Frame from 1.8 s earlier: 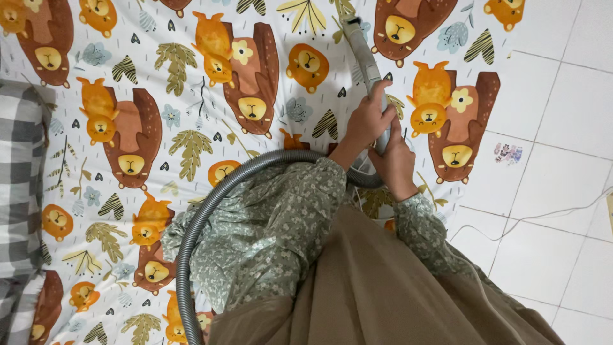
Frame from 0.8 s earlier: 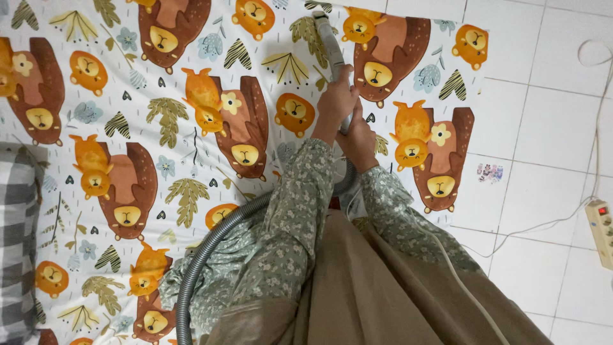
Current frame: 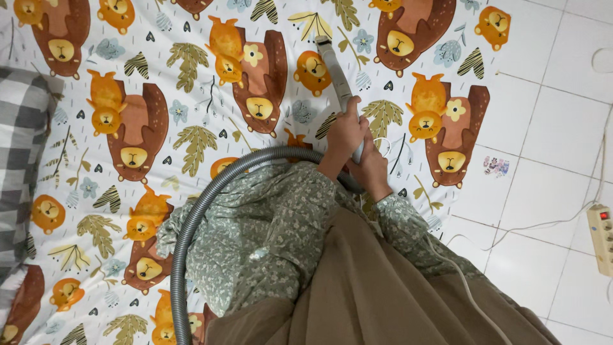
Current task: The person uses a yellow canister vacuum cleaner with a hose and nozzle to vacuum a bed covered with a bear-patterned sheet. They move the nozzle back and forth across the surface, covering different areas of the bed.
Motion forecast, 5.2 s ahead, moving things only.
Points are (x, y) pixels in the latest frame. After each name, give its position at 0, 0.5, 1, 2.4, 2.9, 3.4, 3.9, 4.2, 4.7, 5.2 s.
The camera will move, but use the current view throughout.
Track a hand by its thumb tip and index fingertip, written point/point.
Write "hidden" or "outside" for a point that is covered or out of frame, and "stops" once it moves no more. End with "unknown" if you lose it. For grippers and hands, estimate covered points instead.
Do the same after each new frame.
grey vacuum nozzle wand with hose: (343, 93) (341, 64) (317, 14) (342, 109) (308, 103) (311, 129) (237, 136) (254, 144) (230, 149) (216, 147)
left hand: (364, 118)/(356, 99) (360, 87)/(354, 67) (333, 35)/(327, 16) (359, 132)/(357, 118) (311, 97)/(312, 94) (323, 127)/(327, 121) (245, 136)/(245, 125) (261, 147)/(263, 124) (240, 153)/(239, 141) (224, 148)/(223, 137)
right hand: (345, 159)/(368, 126) (339, 123)/(361, 91) (316, 75)/(337, 37) (362, 179)/(373, 138) (328, 154)/(328, 109) (342, 180)/(337, 139) (278, 171)/(258, 134) (295, 184)/(275, 142) (271, 185)/(249, 151) (259, 180)/(235, 144)

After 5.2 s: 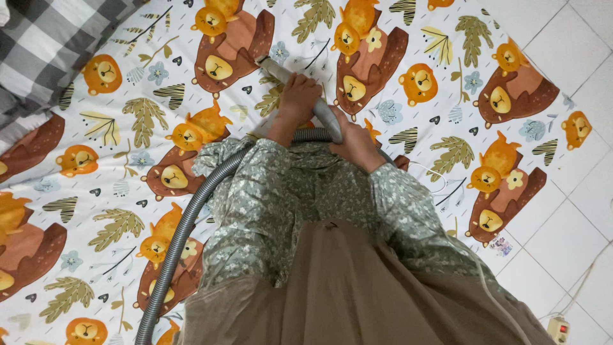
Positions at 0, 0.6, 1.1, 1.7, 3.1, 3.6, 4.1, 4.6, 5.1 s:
grey vacuum nozzle wand with hose: (310, 100) (320, 115) (330, 115) (416, 172) (507, 126) (502, 195) (521, 195) (555, 164) (533, 154)
left hand: (311, 105)/(317, 94) (322, 119)/(327, 110) (332, 118)/(338, 108) (419, 179)/(424, 173) (503, 150)/(517, 129) (490, 228)/(504, 213) (502, 221)/(519, 211) (529, 184)/(542, 179) (512, 180)/(524, 171)
right hand: (333, 149)/(334, 106) (342, 164)/(342, 122) (352, 163)/(353, 120) (412, 227)/(437, 193) (464, 171)/(510, 161) (439, 234)/(483, 237) (456, 221)/(504, 229) (494, 178)/(513, 189) (467, 177)/(486, 184)

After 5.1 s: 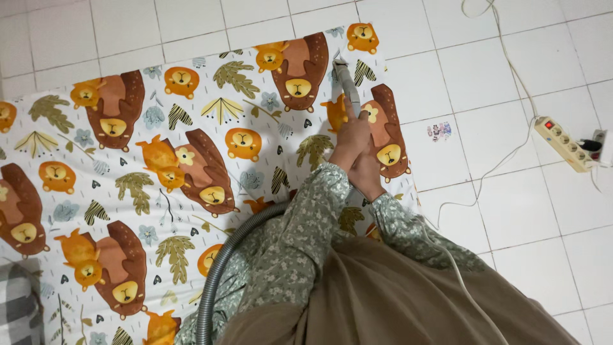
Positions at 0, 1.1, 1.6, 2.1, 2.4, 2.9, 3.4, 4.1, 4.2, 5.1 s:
grey vacuum nozzle wand with hose: (351, 99) (327, 105) (310, 88) (313, 126) (323, 145) (308, 125) (286, 98) (305, 146) (309, 156) (274, 130)
left hand: (364, 126)/(364, 110) (342, 132)/(338, 116) (324, 109)/(320, 96) (331, 143)/(325, 129) (346, 162)/(336, 149) (316, 138)/(317, 124) (291, 108)/(293, 99) (315, 165)/(315, 148) (318, 169)/(321, 158) (279, 131)/(279, 124)
right hand: (336, 162)/(355, 146) (320, 167)/(350, 138) (306, 148)/(329, 120) (318, 189)/(339, 153) (333, 209)/(351, 171) (319, 180)/(328, 140) (294, 150)/(305, 109) (322, 200)/(327, 158) (328, 211)/(332, 169) (288, 169)/(293, 133)

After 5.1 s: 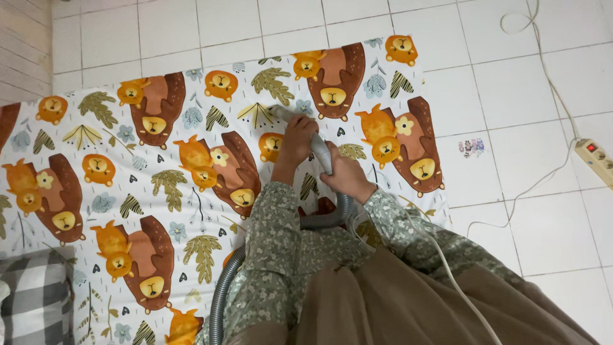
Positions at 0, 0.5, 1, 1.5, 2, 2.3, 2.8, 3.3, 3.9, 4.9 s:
grey vacuum nozzle wand with hose: (310, 137) (304, 141) (332, 199) (306, 188) (263, 174) (265, 180) (302, 216) (254, 220) (214, 213) (250, 242)
left hand: (314, 139)/(316, 132) (306, 147)/(309, 138) (337, 198)/(337, 193) (310, 187)/(310, 181) (268, 173)/(267, 167) (269, 179)/(270, 172) (311, 218)/(305, 208) (258, 215)/(256, 208) (219, 208)/(216, 204) (259, 240)/(252, 233)
right hand: (323, 177)/(330, 142) (319, 182)/(324, 145) (355, 239)/(356, 199) (327, 223)/(325, 187) (290, 210)/(284, 172) (292, 215)/(285, 176) (334, 248)/(323, 212) (286, 249)/(273, 214) (244, 238)/(230, 206) (288, 266)/(269, 232)

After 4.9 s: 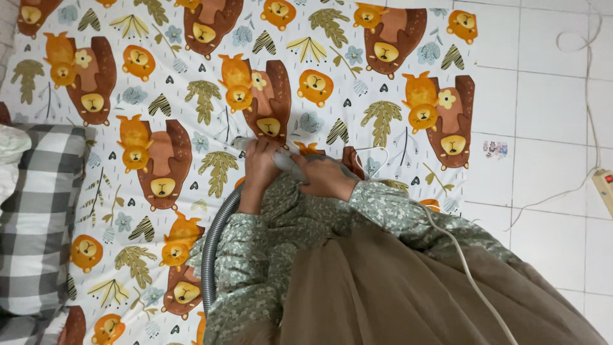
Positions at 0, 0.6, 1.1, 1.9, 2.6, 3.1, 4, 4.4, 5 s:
grey vacuum nozzle wand with hose: (275, 157) (225, 134) (247, 146) (241, 146) (222, 148) (271, 183) (176, 179) (208, 176) (287, 161)
left hand: (283, 159)/(279, 150) (231, 135)/(227, 129) (254, 150)/(254, 137) (245, 142)/(243, 136) (228, 150)/(226, 143) (277, 183)/(274, 174) (187, 180)/(183, 174) (222, 181)/(216, 168) (292, 160)/(292, 148)
right hand: (305, 189)/(295, 153) (253, 162)/(242, 129) (276, 178)/(272, 144) (273, 176)/(261, 141) (255, 177)/(241, 144) (313, 208)/(292, 174) (217, 202)/(194, 171) (249, 201)/(225, 169) (325, 191)/(309, 159)

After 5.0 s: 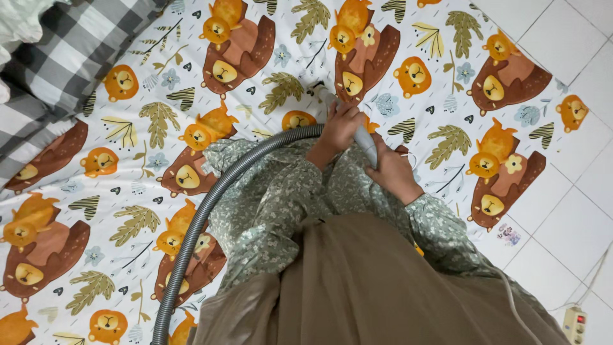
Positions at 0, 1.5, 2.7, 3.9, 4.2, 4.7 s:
grey vacuum nozzle wand with hose: (351, 124) (282, 145) (226, 132) (185, 152) (163, 151) (188, 182)
left hand: (354, 126)/(363, 115) (288, 143)/(290, 138) (231, 138)/(230, 126) (192, 152)/(190, 143) (173, 153)/(169, 143) (202, 186)/(198, 176)
right hand: (368, 169)/(374, 133) (310, 185)/(304, 146) (258, 165)/(246, 130) (226, 179)/(208, 146) (205, 177)/(183, 144) (237, 202)/(211, 175)

